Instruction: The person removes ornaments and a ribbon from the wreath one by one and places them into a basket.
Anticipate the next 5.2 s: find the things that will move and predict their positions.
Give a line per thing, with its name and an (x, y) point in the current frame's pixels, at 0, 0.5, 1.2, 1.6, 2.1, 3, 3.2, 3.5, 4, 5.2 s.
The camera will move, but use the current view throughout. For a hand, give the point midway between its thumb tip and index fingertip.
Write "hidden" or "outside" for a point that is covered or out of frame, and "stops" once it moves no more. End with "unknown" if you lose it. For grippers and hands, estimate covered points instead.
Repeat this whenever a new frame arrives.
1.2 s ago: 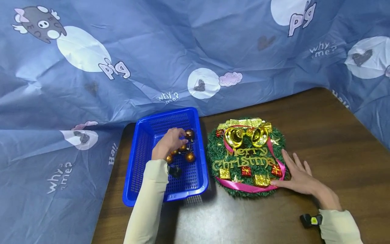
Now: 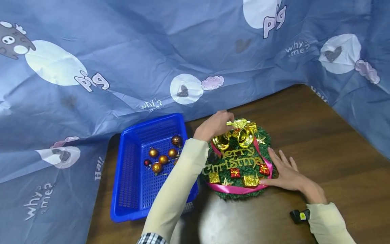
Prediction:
pink satin ribbon: (263, 159) (263, 159) (264, 159) (266, 156) (259, 148) (249, 145) (248, 145) (241, 138) (217, 125) (164, 111)
left hand: (230, 125) (236, 125) (235, 129) (235, 123) (237, 114) (227, 100) (224, 97) (212, 93) (181, 86) (130, 72)

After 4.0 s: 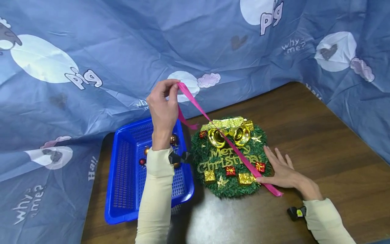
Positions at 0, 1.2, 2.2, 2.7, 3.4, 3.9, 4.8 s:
pink satin ribbon: (213, 124) (158, 110) (104, 103) (92, 114) (149, 135) (161, 138) (163, 142)
left hand: (177, 84) (124, 70) (40, 53) (47, 67) (117, 109) (137, 126) (145, 146)

